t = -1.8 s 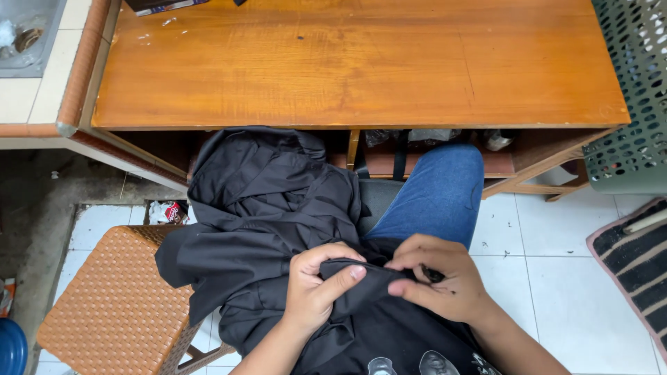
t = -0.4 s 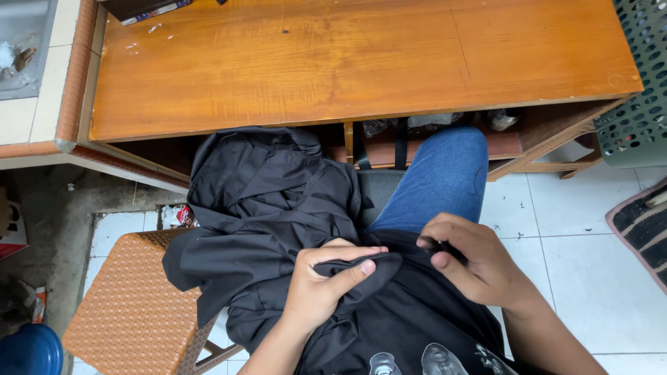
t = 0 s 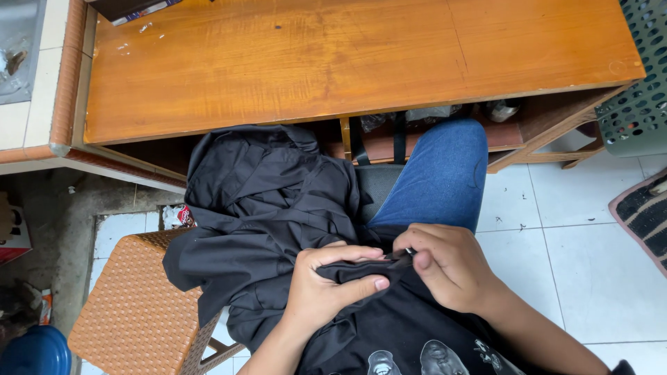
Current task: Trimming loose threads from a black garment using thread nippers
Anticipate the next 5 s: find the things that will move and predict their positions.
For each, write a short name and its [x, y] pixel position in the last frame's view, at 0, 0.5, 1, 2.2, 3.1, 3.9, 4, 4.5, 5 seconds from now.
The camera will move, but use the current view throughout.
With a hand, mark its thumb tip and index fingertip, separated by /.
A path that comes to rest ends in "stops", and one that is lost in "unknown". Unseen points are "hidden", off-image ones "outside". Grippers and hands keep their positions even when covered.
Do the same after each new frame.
black garment: [278, 234] [278, 233] [276, 234] [273, 236] [259, 241] [262, 239] stops
black thread nippers: [409, 253] [398, 267] [396, 267] [420, 251] [425, 241] [389, 255] [378, 258] [372, 263] [371, 262]
left hand: [387, 280]/[380, 256] [385, 278]/[378, 263] [386, 279]/[377, 264] [355, 259]/[352, 247] [364, 263]/[361, 255] [363, 265]/[362, 260] stops
right hand: [417, 258]/[398, 256] [403, 240]/[421, 267] [402, 240]/[418, 265] [425, 263]/[389, 241] [425, 257]/[396, 230] [401, 263]/[379, 251] [388, 253]/[380, 254] [379, 245]/[378, 255] [380, 243]/[384, 258]

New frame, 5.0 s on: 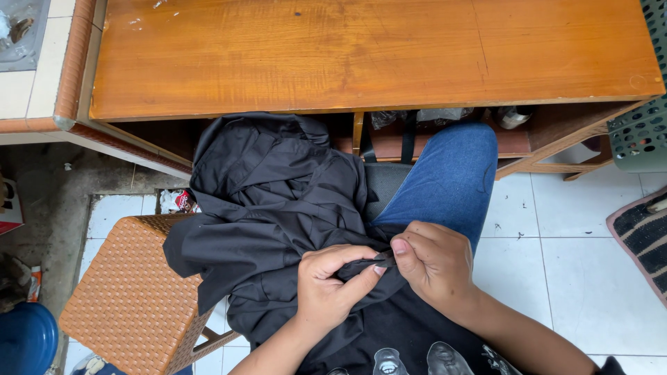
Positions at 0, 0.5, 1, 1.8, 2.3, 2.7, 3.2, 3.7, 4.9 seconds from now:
right hand: [400, 240]/[400, 255] [400, 239]/[400, 255] [400, 240]/[405, 258] [401, 241]/[409, 263] [399, 242]/[403, 262] [400, 241]/[407, 263] [401, 242]/[401, 264] [401, 238]/[414, 264] [403, 238]/[403, 252]

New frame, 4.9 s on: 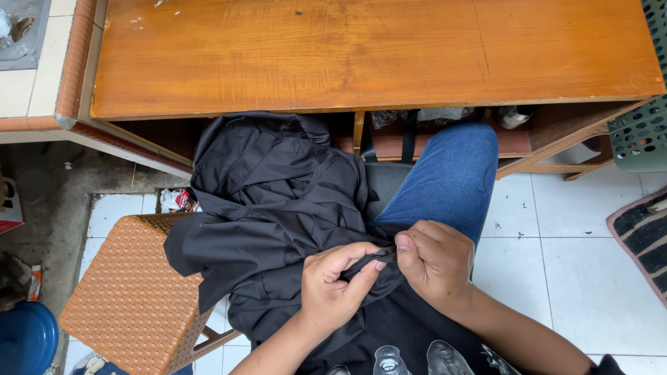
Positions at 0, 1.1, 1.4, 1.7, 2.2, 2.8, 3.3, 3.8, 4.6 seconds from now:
black garment: [282, 225] [282, 226] [281, 226] [280, 225] [281, 225] [280, 226] [279, 226] [287, 256] [267, 234]
black thread nippers: [390, 253] [402, 246] [402, 254] [396, 256] [393, 260] [394, 261] [403, 246] [457, 225] [443, 162]
left hand: [383, 262]/[378, 250] [383, 259]/[385, 252] [392, 265]/[389, 260] [394, 268]/[389, 265] [394, 268]/[394, 270] [394, 267]/[394, 270] [394, 264]/[391, 264] [222, 188]/[248, 185] [348, 252]/[342, 240]
right hand: [404, 236]/[404, 250] [416, 223]/[402, 243] [415, 228]/[427, 258] [408, 229]/[412, 252] [404, 232]/[415, 256] [405, 233]/[414, 257] [417, 221]/[420, 253] [404, 234]/[438, 247] [401, 175]/[431, 186]

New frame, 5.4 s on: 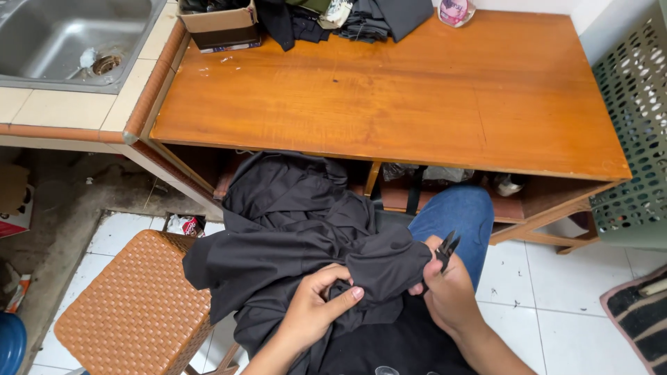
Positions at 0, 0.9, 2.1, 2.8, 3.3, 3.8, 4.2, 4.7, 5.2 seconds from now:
black garment: [292, 252] [292, 248] [292, 244] [296, 239] [294, 239] [294, 242] [293, 243] [294, 244] [299, 243]
black thread nippers: [445, 251] [443, 263] [437, 262] [442, 256] [430, 253] [423, 256] [434, 251] [440, 250] [450, 247]
left hand: [360, 290]/[361, 283] [407, 271]/[402, 274] [391, 244]/[370, 270] [384, 250]/[380, 263] [385, 243]/[377, 264] [385, 241]/[370, 264] [364, 258]/[358, 269] [376, 285]/[371, 286] [360, 284]/[362, 285]
right hand: [433, 261]/[428, 269] [411, 290]/[429, 276] [408, 260]/[423, 271] [404, 263]/[433, 264] [403, 261]/[427, 257] [407, 256]/[422, 261] [420, 243]/[436, 251] [426, 238]/[441, 250] [427, 240]/[443, 251]

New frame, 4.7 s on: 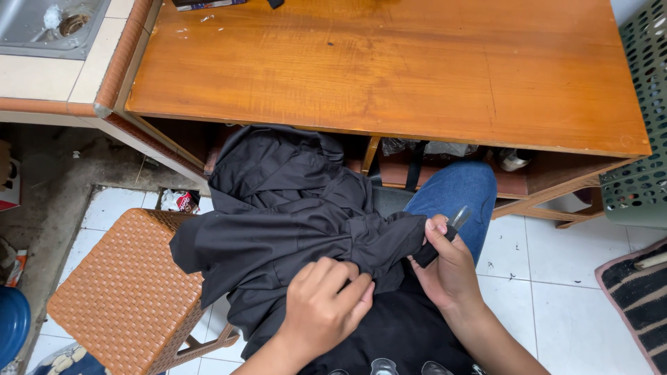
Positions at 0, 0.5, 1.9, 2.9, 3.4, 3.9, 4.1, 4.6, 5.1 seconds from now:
black thread nippers: [442, 236] [453, 235] [434, 242] [444, 286] [460, 292] [433, 289] [434, 297] [435, 310] [437, 288]
left hand: [371, 279]/[366, 280] [354, 276]/[356, 278] [364, 275]/[359, 274] [338, 289]/[331, 286] [360, 300]/[360, 292] [366, 297]/[362, 292] [362, 295]/[361, 278] [390, 308]/[391, 309] [394, 313]/[384, 306]
right hand: [427, 224]/[443, 237] [428, 226]/[445, 240] [397, 252]/[429, 250] [404, 304]/[434, 299] [445, 305]/[448, 298] [394, 310]/[389, 279] [391, 309]/[399, 289] [404, 322]/[403, 303] [429, 286]/[408, 297]

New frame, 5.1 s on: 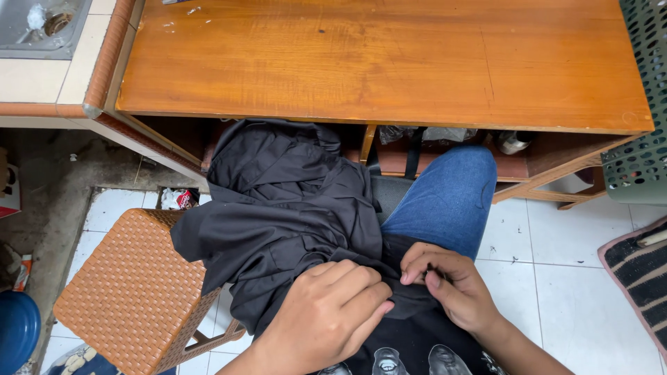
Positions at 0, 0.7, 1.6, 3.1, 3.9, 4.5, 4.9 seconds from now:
black thread nippers: [436, 275] [450, 284] [441, 259] [410, 292] stops
left hand: [392, 302]/[383, 295] [416, 307]/[408, 284] [409, 300]/[403, 285] [400, 295]/[400, 291] stops
right hand: [427, 274]/[407, 285] [424, 291]/[420, 288] [414, 284]/[436, 272] [417, 277]/[419, 284] stops

